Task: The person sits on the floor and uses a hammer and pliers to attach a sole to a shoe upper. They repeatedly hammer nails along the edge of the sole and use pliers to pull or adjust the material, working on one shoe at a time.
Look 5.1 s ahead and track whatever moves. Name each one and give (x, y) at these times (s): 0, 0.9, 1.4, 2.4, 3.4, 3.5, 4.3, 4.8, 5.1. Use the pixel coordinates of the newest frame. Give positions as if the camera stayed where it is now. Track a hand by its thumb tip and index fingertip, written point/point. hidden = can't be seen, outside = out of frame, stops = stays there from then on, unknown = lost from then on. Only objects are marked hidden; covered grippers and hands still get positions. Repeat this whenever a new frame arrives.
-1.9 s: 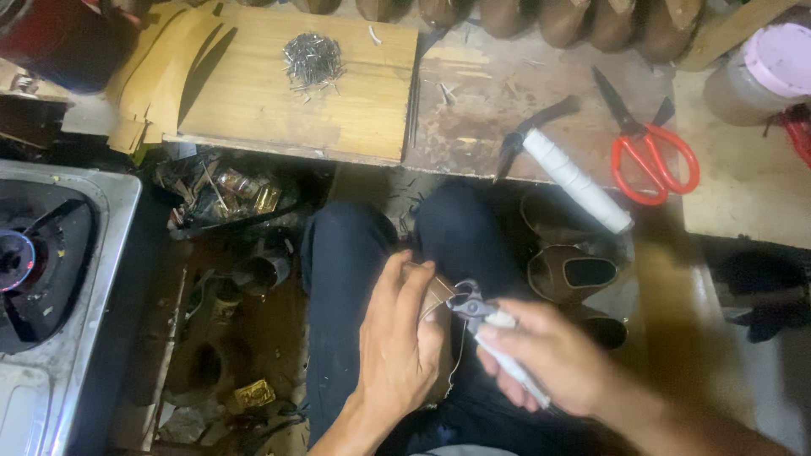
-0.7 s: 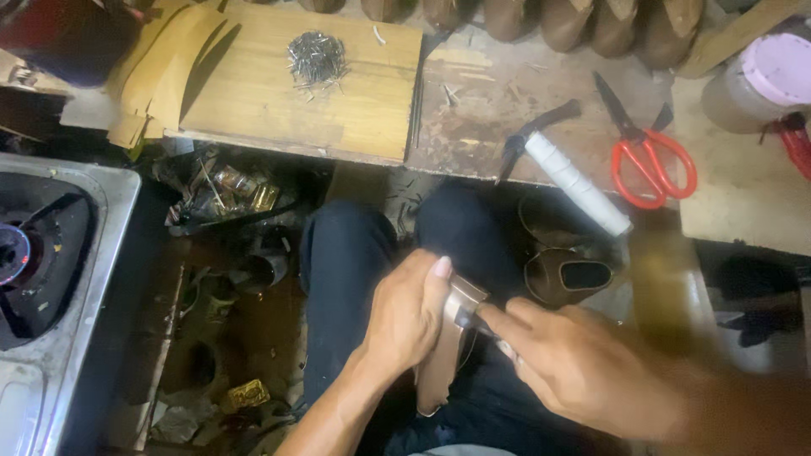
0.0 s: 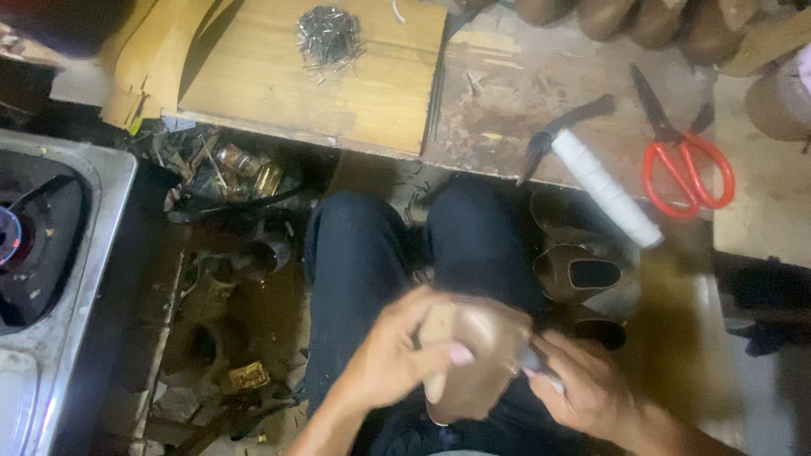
brown leather shoe on a last: (476, 355) (478, 351) (414, 311) (376, 311) (333, 326) (257, 304) outside outside (173, 238)
pliers with white-wrapped handles: (532, 364) (548, 360) (532, 315) (469, 243) (432, 272) (430, 270) (423, 262) (413, 263) (447, 260)
left hand: (468, 355)/(461, 311) (469, 430)/(426, 313) (418, 395)/(381, 280) (332, 358)/(374, 285) (294, 388)/(300, 299) (269, 394)/(215, 290) outside outside (176, 347)/(76, 255)
right hand: (525, 374)/(523, 338) (539, 374)/(535, 373) (523, 325)/(511, 299) (456, 253)/(458, 247) (443, 284)/(438, 253) (439, 283)/(435, 252) (427, 275)/(424, 246) (419, 273)/(415, 245) (438, 269)/(441, 256)

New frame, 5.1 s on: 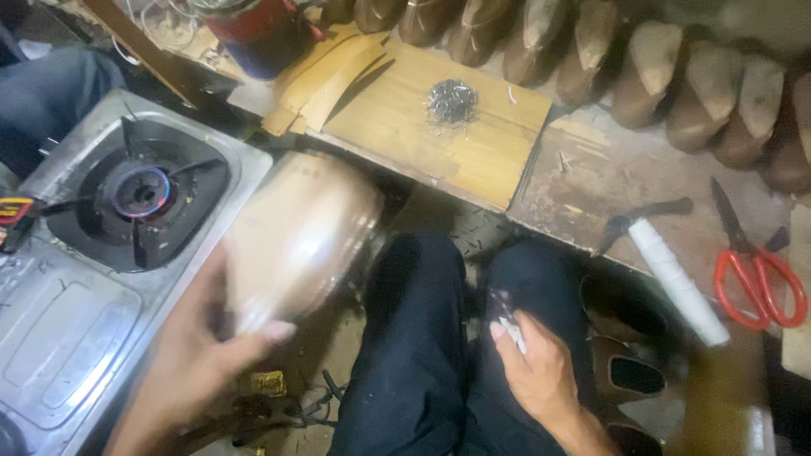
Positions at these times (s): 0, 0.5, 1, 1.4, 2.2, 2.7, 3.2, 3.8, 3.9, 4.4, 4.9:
brown leather shoe on a last: (302, 241) (491, 312) (482, 313) (494, 313) (498, 302) (504, 294) (510, 301) (518, 295) (516, 294) (521, 306) (516, 310)
pliers with white-wrapped handles: (507, 323) (493, 376) (473, 359) (477, 362) (492, 349) (509, 334) (531, 348) (540, 322) (540, 319) (555, 333) (529, 335)
left hand: (280, 332)/(229, 235) (443, 334)/(454, 300) (446, 352)/(456, 315) (462, 336)/(475, 302) (470, 332)/(487, 294) (477, 327)/(497, 284) (475, 335)/(504, 285) (514, 314)/(517, 274) (508, 313)/(514, 273) (505, 316)/(515, 270) (486, 326)/(507, 274)
right hand: (498, 329)/(500, 318) (491, 393)/(477, 375) (492, 396)/(484, 351) (494, 393)/(492, 349) (512, 372)/(508, 339) (525, 355)/(524, 335) (533, 363)/(522, 356) (558, 363)/(558, 331) (556, 358)/(555, 324) (548, 353)/(552, 348) (529, 351)/(543, 356)

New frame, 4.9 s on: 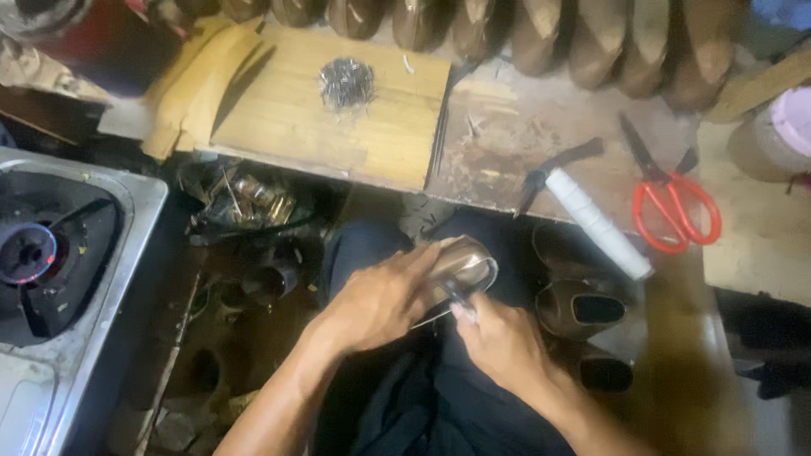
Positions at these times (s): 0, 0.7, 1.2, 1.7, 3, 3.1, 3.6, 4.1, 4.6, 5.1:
brown leather shoe on a last: (444, 279) (420, 284) (420, 287) (419, 285) (416, 290) (423, 289) (476, 245) (383, 296) (411, 282) (422, 283)
pliers with white-wrapped handles: (460, 300) (460, 299) (431, 347) (442, 342) (438, 351) (459, 349) (490, 349) (432, 370) (425, 347) (431, 342)
left hand: (416, 302)/(429, 245) (392, 308)/(389, 272) (396, 339)/(389, 272) (395, 334)/(385, 270) (383, 338)/(384, 266) (400, 335)/(394, 270) (475, 253)/(480, 188) (342, 347)/(321, 317) (376, 333)/(385, 284) (385, 339)/(396, 293)
right hand: (462, 316)/(477, 318) (456, 315)/(471, 316) (428, 361)/(436, 343) (434, 345)/(445, 333) (441, 357)/(449, 349) (454, 361)/(461, 354) (473, 356)/(476, 332) (432, 380)/(424, 374) (427, 360)/(422, 342) (435, 363)/(432, 325)

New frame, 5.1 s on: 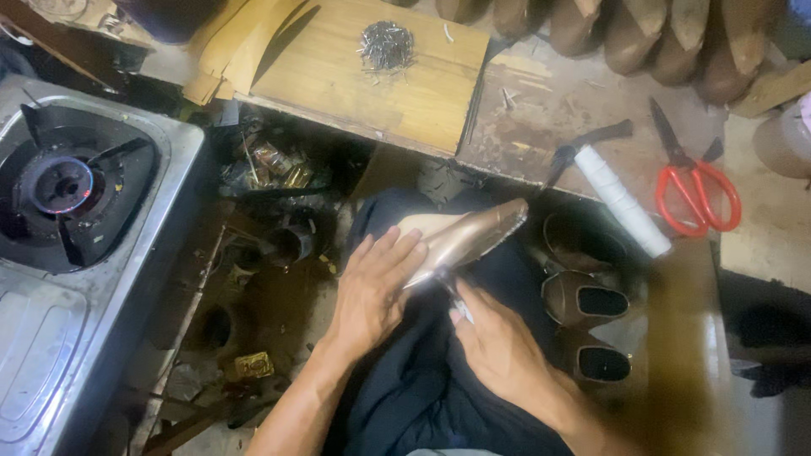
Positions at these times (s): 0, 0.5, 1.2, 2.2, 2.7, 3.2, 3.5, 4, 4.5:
brown leather shoe on a last: (450, 241) (467, 247) (471, 246) (478, 240) (484, 235) (478, 231) (466, 225) stops
pliers with white-wrapped handles: (455, 296) (459, 298) (499, 293) (512, 285) (544, 281) (510, 249) (509, 245) (525, 279) (510, 243)
left hand: (409, 293)/(425, 247) (429, 299)/(440, 243) (429, 283)/(455, 240) (454, 258)/(472, 206) (474, 248)/(477, 194) (468, 246)/(467, 195) (395, 250)/(394, 219) (396, 243)/(401, 220) (398, 249)/(405, 225)
right hand: (457, 315)/(456, 281) (467, 323)/(470, 294) (497, 308)/(489, 288) (521, 312)/(518, 278) (520, 273)/(520, 262) (509, 267)/(512, 271) (508, 264)/(516, 271) (510, 276)/(507, 270) (513, 260)/(516, 261)

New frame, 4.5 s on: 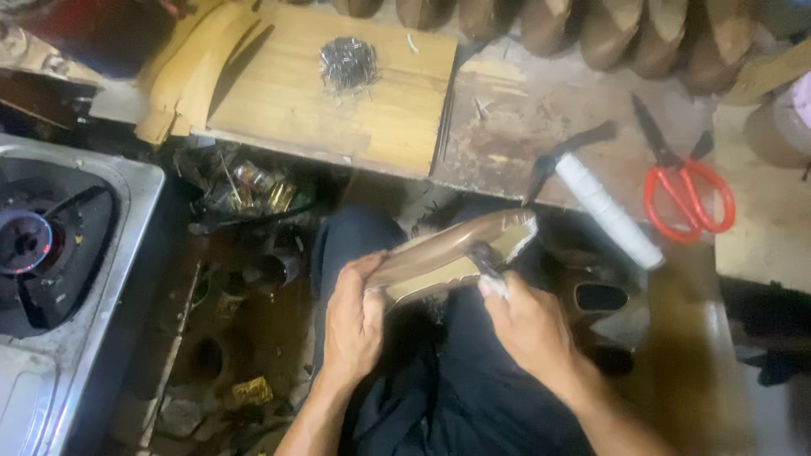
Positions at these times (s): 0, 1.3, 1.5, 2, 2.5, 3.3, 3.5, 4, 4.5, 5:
brown leather shoe on a last: (446, 257) (445, 260) (444, 262) (445, 262) (444, 262) (446, 263) (448, 263) (447, 265) (446, 262) (444, 279)
pliers with white-wrapped handles: (490, 272) (507, 263) (507, 263) (506, 265) (506, 264) (488, 279) (491, 280) (540, 296) (502, 287) (549, 309)
left hand: (371, 287)/(378, 259) (406, 315)/(377, 253) (405, 316)/(377, 256) (406, 316)/(377, 256) (403, 315)/(376, 257) (407, 313)/(377, 256) (409, 314)/(377, 258) (408, 317)/(378, 259) (404, 314)/(376, 257) (407, 341)/(378, 272)
right hand: (494, 292)/(499, 290) (497, 274)/(508, 281) (496, 276)/(508, 284) (497, 275)/(509, 281) (499, 275)/(507, 279) (489, 298)/(496, 296) (491, 297)/(499, 292) (530, 314)/(521, 302) (489, 300)/(496, 299) (526, 308)/(531, 285)

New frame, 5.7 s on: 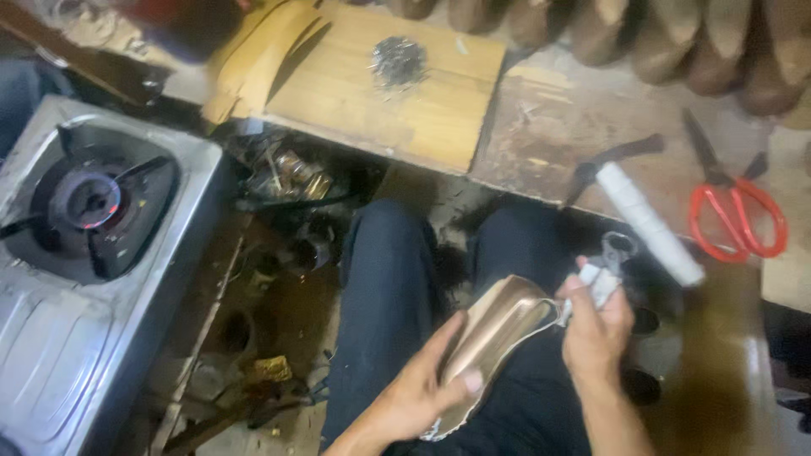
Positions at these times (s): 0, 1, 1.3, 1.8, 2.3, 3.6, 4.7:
brown leather shoe on a last: (488, 348) (29, 227) (1, 222) outside (429, 361) (482, 378) (487, 377)
pliers with white-wrapped handles: (598, 279) (586, 256) (589, 259) (592, 262) (586, 273) (510, 345) (521, 340)
left hand: (482, 386)/(461, 320) (113, 288)/(15, 235) (68, 288)/outside outside (431, 339)/(397, 249) (479, 321)/(487, 284) (484, 325)/(496, 278)
right hand: (573, 282)/(582, 262) (562, 266)/(566, 246) (564, 266)/(568, 247) (566, 268)/(570, 249) (561, 279)/(566, 260) (518, 377)/(514, 319) (541, 377)/(527, 310)

